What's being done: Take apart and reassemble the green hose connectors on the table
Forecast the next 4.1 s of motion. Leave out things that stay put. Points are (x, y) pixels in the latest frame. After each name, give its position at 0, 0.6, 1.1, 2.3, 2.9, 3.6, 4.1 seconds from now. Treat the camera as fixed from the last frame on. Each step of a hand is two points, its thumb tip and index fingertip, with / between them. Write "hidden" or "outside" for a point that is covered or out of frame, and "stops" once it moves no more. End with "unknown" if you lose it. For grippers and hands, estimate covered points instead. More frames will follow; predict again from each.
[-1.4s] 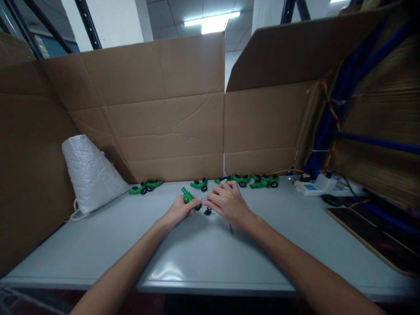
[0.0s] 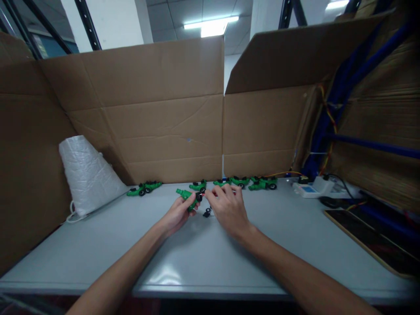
green hose connector: (188, 199) (189, 202) (191, 205) (196, 212) (194, 210) (196, 212) (193, 196)
small red screwdriver: (206, 194) (206, 204) (208, 209) hidden (209, 207) (215, 207) hidden
black ring cap: (199, 198) (198, 210) hidden hidden hidden (208, 213) (202, 200)
left hand: (196, 195)/(199, 200) (202, 202)/(200, 209) (206, 210)/(203, 212) (203, 215)/(202, 211) (203, 217)/(204, 208) (207, 219)/(205, 207) (200, 199)/(199, 205)
right hand: (210, 197)/(207, 196) (202, 209)/(210, 205) (205, 215)/(210, 208) (206, 212)/(209, 213) (211, 209)/(214, 210) (219, 205)/(224, 209) (202, 199)/(206, 207)

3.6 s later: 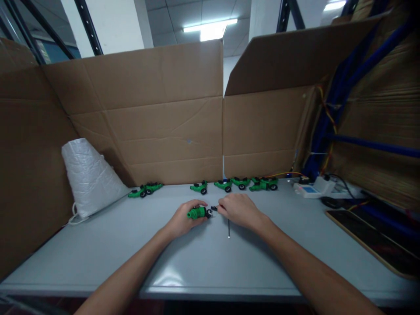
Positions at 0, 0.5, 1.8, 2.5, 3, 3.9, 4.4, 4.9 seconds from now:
green hose connector: (198, 213) (194, 197) (195, 198) (193, 199) stops
small red screwdriver: (216, 208) hidden (212, 207) (211, 207) (213, 202) (222, 208) (205, 201) (207, 199)
black ring cap: (209, 214) (203, 201) (204, 200) (203, 199) (210, 197) (224, 213) hidden hidden
left hand: (208, 219)/(206, 208) (201, 200)/(200, 206) (202, 200)/(200, 210) (199, 197)/(198, 207) (194, 192)/(194, 205) (193, 192)/(194, 202) (195, 193)/(197, 204) (197, 195)/(199, 199)
right hand: (220, 206)/(225, 209) (203, 200)/(207, 208) (203, 204)/(205, 202) (203, 205)/(205, 201) (206, 202)/(207, 200) (217, 219)/(222, 213) (206, 204)/(206, 208) (210, 203)/(210, 205)

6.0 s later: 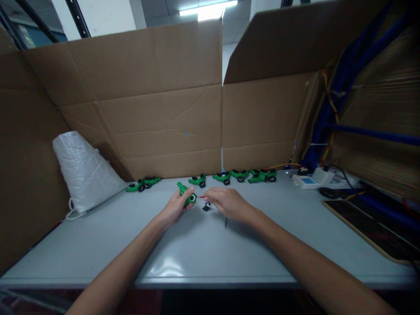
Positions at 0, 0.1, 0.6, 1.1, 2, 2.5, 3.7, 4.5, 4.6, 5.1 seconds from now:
green hose connector: (187, 194) (187, 194) (186, 193) (184, 192) (185, 192) (185, 192) (194, 196) (195, 197) (195, 195) (181, 188)
small red screwdriver: (204, 198) (203, 198) (203, 199) (204, 191) (203, 188) (203, 190) (209, 199) (211, 197) (215, 194) (217, 193)
left hand: (194, 188)/(190, 201) (195, 188)/(190, 202) (193, 187)/(190, 200) (193, 187)/(191, 192) (191, 192)/(192, 188) (189, 191)/(191, 187) (200, 195)/(200, 191) (202, 194)/(203, 196) (201, 192)/(202, 196) (186, 182)/(188, 188)
right hand: (207, 200)/(207, 204) (207, 199)/(207, 204) (206, 199)/(208, 206) (206, 194)/(207, 198) (210, 192)/(207, 192) (208, 194)/(206, 193) (205, 200)/(204, 197) (210, 197)/(210, 196) (213, 194)/(213, 192) (219, 194)/(215, 194)

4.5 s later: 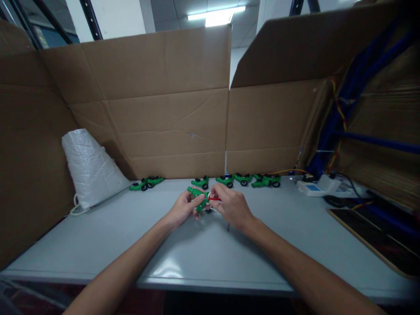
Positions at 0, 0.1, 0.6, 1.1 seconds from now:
green hose connector: (199, 198) (199, 196) (184, 188) (187, 188)
left hand: (206, 195)/(206, 197) (204, 194)/(205, 197) (190, 182)/(191, 188) (188, 181)/(189, 194)
right hand: (214, 199)/(214, 197) (216, 196)/(217, 194) (222, 196)/(218, 196) (225, 200)/(223, 202)

